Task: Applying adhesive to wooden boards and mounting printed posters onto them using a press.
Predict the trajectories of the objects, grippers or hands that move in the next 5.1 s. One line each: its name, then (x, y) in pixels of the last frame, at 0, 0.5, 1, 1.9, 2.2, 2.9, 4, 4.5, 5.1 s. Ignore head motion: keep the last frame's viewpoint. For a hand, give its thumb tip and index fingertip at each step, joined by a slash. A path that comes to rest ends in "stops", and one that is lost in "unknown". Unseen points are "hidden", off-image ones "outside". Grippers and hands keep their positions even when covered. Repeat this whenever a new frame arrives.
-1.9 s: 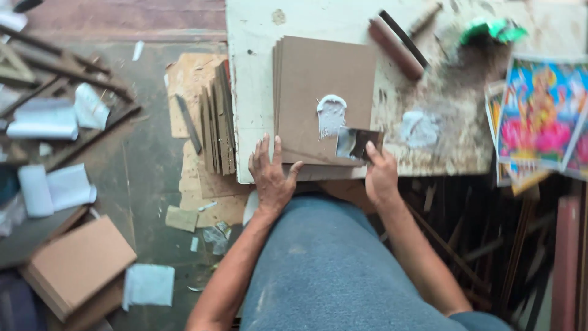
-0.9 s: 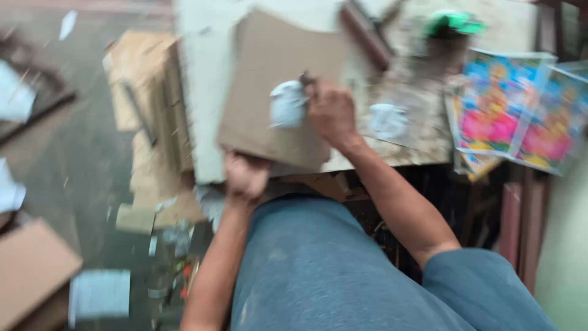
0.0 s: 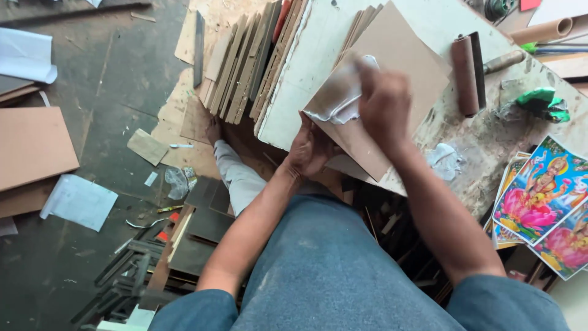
brown wooden board: (377, 92) (383, 93) (379, 96) (370, 99) (371, 87) (364, 72) (368, 78) (367, 80) (375, 94)
flat dark glue scraper: (354, 72) (328, 105) (354, 96) (402, 81) (376, 137) (334, 171) (396, 88) (365, 143) (486, 70)
left hand: (301, 113)/(337, 105) (306, 113)/(341, 108) (313, 114)/(342, 113) (298, 111)/(339, 102) (300, 102)/(339, 96) (310, 109)/(335, 104) (313, 107)/(334, 98) (314, 105)/(335, 95) (309, 116)/(331, 103)
right hand: (349, 95)/(349, 91) (346, 95)/(338, 82) (367, 103)/(362, 85) (403, 92)/(398, 80) (373, 134)/(367, 121) (359, 160)/(356, 152) (419, 91)/(413, 80) (384, 143)/(375, 135) (492, 77)/(498, 66)

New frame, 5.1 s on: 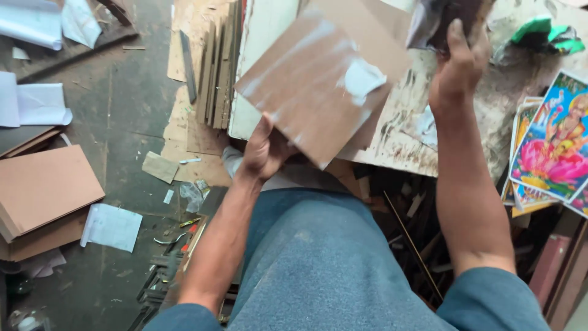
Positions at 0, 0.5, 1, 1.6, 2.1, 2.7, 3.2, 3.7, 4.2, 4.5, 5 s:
brown wooden board: (322, 78) (326, 97) (336, 76) (335, 77) (340, 85) (336, 76) (331, 76) (332, 82) (333, 72) stops
flat dark glue scraper: (443, 23) (396, 140) (320, 137) (279, 124) (297, 85) (295, 133) (352, 109) (354, 110) (335, 170) (388, 71) (379, 119)
left hand: (265, 116)/(290, 97) (270, 119)/(296, 108) (281, 121)/(309, 111) (263, 125)/(310, 111) (269, 125)/(316, 110) (270, 121)/(311, 108) (261, 123)/(308, 107) (271, 126)/(311, 108) (273, 120)/(308, 106) (270, 121)/(306, 106) (270, 114)/(307, 102)
right hand: (451, 29)/(455, 16) (412, 137)/(399, 123) (335, 130)/(324, 119) (293, 125)/(276, 113) (307, 102)/(294, 89) (315, 131)/(305, 116) (355, 119)/(352, 113) (358, 121)/(353, 107) (340, 166)/(336, 157) (397, 81)/(388, 68) (385, 141)/(383, 123)

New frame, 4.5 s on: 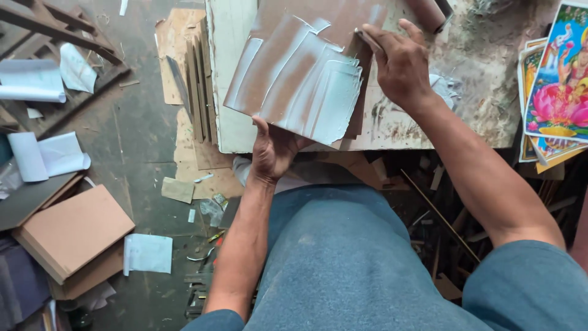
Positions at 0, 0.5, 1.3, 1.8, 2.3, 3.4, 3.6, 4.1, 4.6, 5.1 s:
brown wooden board: (306, 55) (307, 53) (309, 51) (313, 58) (321, 55) (303, 55) (301, 59) stops
flat dark glue scraper: (362, 37) (361, 90) (390, 65) outside (274, 117) (289, 137) (347, 23) (349, 71) (322, 129) (399, 85)
left hand: (252, 116)/(289, 94) (252, 110)/(289, 90) (259, 105)/(294, 84) (248, 110)/(292, 87) (254, 113)/(303, 92) (247, 115)/(291, 95) (244, 115)/(290, 91) (246, 113)/(291, 94) (248, 109)/(286, 89) (254, 112)/(286, 91)
right hand: (373, 45)/(362, 34) (372, 111)/(365, 92) (395, 71)/(390, 53) outside (290, 111)/(275, 99) (301, 122)/(284, 117) (353, 39)/(349, 47) (341, 80)/(337, 81) (329, 126)/(314, 119) (396, 86)/(387, 70)

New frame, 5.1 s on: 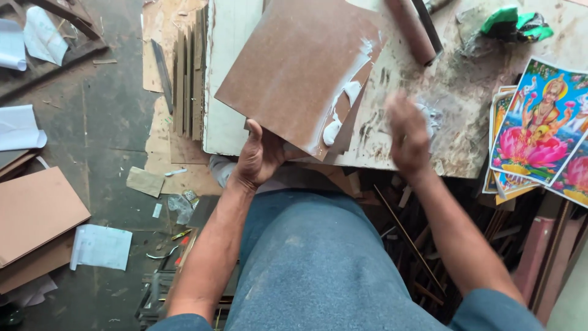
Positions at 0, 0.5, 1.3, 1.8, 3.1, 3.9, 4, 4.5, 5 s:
brown wooden board: (300, 72) (308, 71) (304, 69) (308, 76) (313, 66) stops
flat dark glue scraper: (395, 110) (331, 90) (415, 83) (359, 87) (396, 124) stops
colorful goddess poster: (573, 175) (573, 175) (573, 175) (573, 175) outside outside outside outside outside
left hand: (251, 122)/(284, 101) (255, 125)/(288, 105) (246, 123)/(283, 104) (257, 123)/(289, 105) (272, 151)/(270, 158) (297, 193)/(298, 185) (291, 188)/(293, 180) (215, 206)/(218, 191) (325, 120)/(330, 102)
right hand: (393, 113)/(387, 95) (349, 88)/(333, 84) (398, 95)/(394, 78) (367, 89)/(352, 86) (557, 170)/(578, 172) outside outside outside outside

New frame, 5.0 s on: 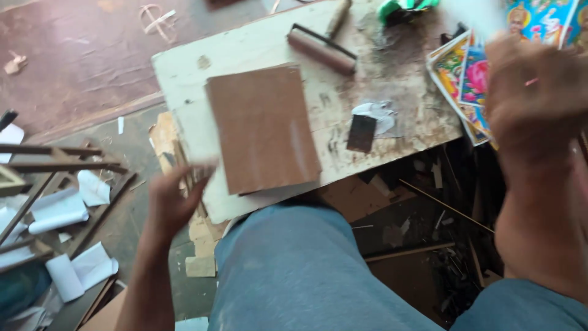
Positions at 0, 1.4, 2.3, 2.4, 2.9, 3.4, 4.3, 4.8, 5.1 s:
colorful goddess poster: (478, 17) (226, 56) (242, 44) (242, 43) (243, 37) (239, 35) (239, 36) (238, 37) (238, 42)
left hand: (208, 176)/(205, 162) (264, 41)/(263, 40) (270, 43)/(266, 40) (270, 42)/(266, 39) (271, 38)/(266, 36) (268, 35)/(263, 36) (269, 38)/(262, 37) stops
right hand: (553, 47)/(552, 42) (286, 143)/(289, 145) (290, 143)/(295, 143) stops

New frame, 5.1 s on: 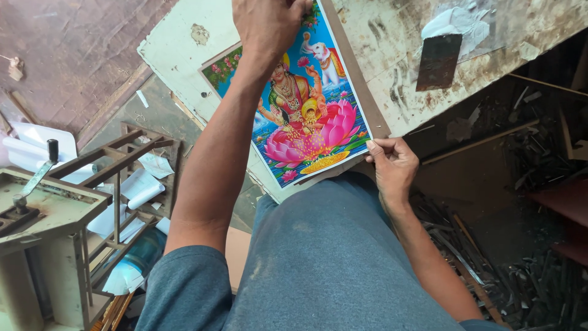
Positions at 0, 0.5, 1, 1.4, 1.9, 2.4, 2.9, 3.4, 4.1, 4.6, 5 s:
left hand: outside (289, 20)/(279, 14) (216, 56)/(208, 56) (215, 56)/(209, 58) (218, 54)/(213, 58) (219, 54)/(214, 56) (255, 128)/(250, 127) (281, 171)/(277, 171) stops

